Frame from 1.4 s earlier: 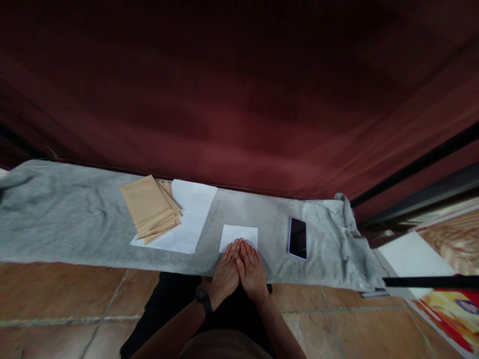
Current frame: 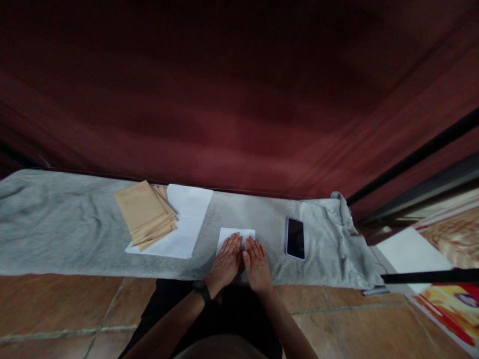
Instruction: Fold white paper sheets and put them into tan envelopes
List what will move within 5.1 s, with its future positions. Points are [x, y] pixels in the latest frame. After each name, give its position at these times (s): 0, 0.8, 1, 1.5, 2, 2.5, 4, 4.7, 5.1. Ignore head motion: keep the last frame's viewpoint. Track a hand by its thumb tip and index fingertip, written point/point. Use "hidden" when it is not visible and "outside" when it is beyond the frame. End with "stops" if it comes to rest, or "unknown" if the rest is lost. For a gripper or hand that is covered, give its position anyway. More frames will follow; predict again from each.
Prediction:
left hand: [238, 255]/[242, 238] [231, 247]/[226, 230] [230, 247]/[228, 231] [230, 247]/[228, 232] [244, 247]/[244, 233] [238, 249]/[234, 232] [234, 248]/[230, 231] [240, 266]/[240, 247] [232, 267]/[232, 247]
right hand: [245, 256]/[245, 241] [247, 247]/[253, 233] [239, 245]/[241, 231] [243, 244]/[245, 231] [249, 246]/[249, 232] [247, 246]/[250, 232] [246, 255]/[250, 240] stops

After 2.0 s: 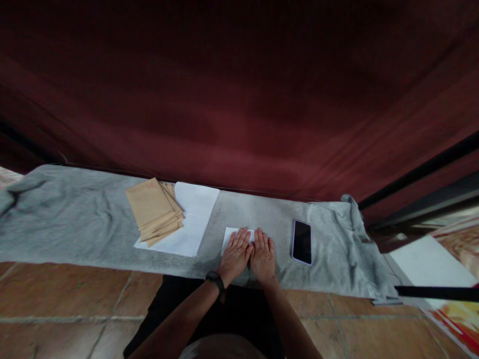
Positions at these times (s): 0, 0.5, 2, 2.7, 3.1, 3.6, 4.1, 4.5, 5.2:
left hand: [249, 248]/[250, 234] [242, 250]/[239, 232] [239, 249]/[235, 231] [244, 268]/[244, 247] [236, 268]/[236, 247] [234, 268]/[236, 248] [235, 268]/[235, 248] [235, 269]/[235, 249] [234, 244]/[235, 243]
right hand: [254, 248]/[254, 233] [251, 247]/[255, 233] [251, 256]/[255, 241] [252, 256]/[257, 241] [252, 255]/[257, 241] [244, 258]/[243, 244] [258, 241]/[255, 231] [257, 233]/[253, 234] [260, 245]/[252, 244]

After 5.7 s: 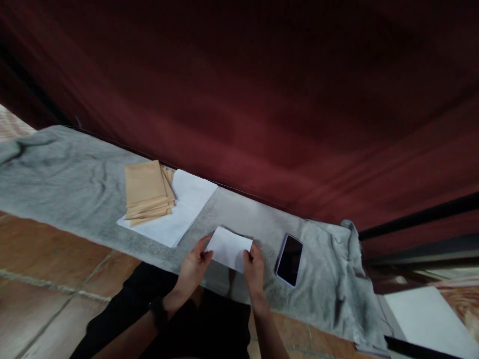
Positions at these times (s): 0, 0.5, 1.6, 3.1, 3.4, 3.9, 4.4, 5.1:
left hand: [212, 252]/[211, 240] [207, 252]/[211, 243] [217, 253]/[223, 235] [239, 256]/[248, 245] [232, 252]/[236, 237] [213, 248]/[215, 231] [212, 248]/[215, 231] [232, 274]/[237, 255]
right hand: [247, 253]/[247, 246] [229, 260]/[233, 244] [225, 257]/[230, 242] [242, 261]/[246, 246] [242, 260]/[246, 245] [243, 261]/[247, 246] [221, 259]/[227, 244] [235, 264]/[241, 248]

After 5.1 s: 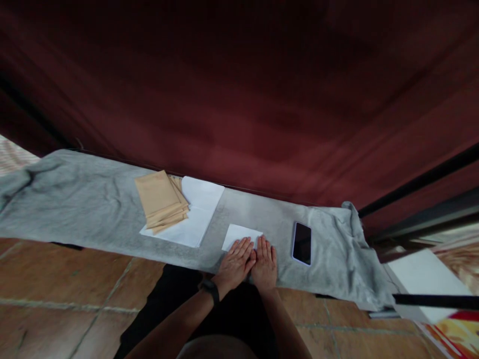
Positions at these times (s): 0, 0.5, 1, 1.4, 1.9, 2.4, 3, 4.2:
left hand: [253, 261]/[255, 244] [233, 258]/[235, 243] [225, 255]/[239, 248] [235, 250]/[246, 241] unknown
right hand: [254, 253]/[257, 239] [254, 253]/[259, 238] [255, 254]/[259, 240] [249, 254]/[245, 244] [253, 246]/[254, 243] [258, 250]/[261, 241] [247, 252]/[247, 239] [251, 259]/[254, 244]

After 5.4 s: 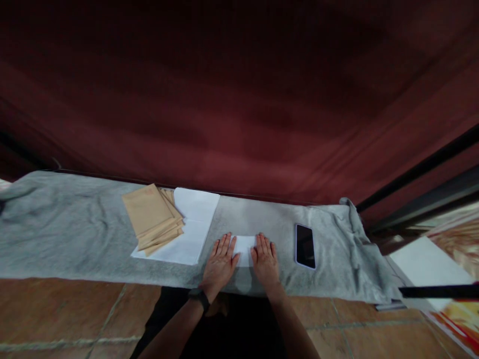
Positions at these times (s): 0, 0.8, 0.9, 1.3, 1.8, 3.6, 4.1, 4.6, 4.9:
tan envelope: [147, 208] [147, 208] [147, 208] [147, 208] [147, 208] [146, 208] [162, 233] [183, 267] [202, 269]
left hand: [237, 255]/[235, 239] [242, 268]/[242, 248] [247, 284]/[249, 259] [248, 290]/[249, 262] [243, 283]/[243, 258] [144, 220]/[138, 224] unknown
right hand: [254, 251]/[257, 237] [251, 264]/[254, 247] [251, 265]/[254, 248] [252, 266]/[254, 249] [252, 264]/[256, 247] [263, 257]/[259, 254] [262, 258]/[259, 253] [234, 268]/[235, 256] [232, 280]/[229, 277]

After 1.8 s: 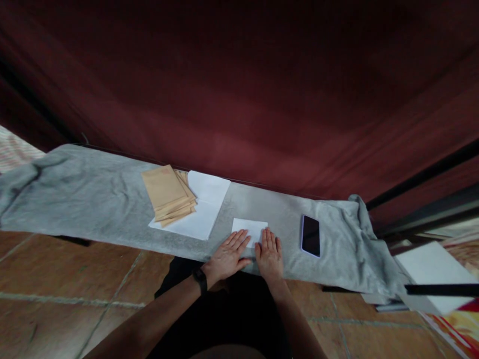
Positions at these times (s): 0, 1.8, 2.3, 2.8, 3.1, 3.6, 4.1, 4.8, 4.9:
tan envelope: [164, 186] [163, 185] [177, 208] [196, 239] [213, 243] [221, 242] [232, 251] [237, 249] [238, 249]
left hand: [250, 261]/[251, 239] [162, 195]/[156, 198] unknown
right hand: [258, 245]/[264, 231] [270, 239]/[266, 238] [269, 240]/[266, 237] [243, 244]/[244, 235] [241, 254]/[237, 252] [250, 250]/[247, 246] [259, 254]/[256, 250] [270, 253]/[273, 250] [272, 252]/[269, 248]

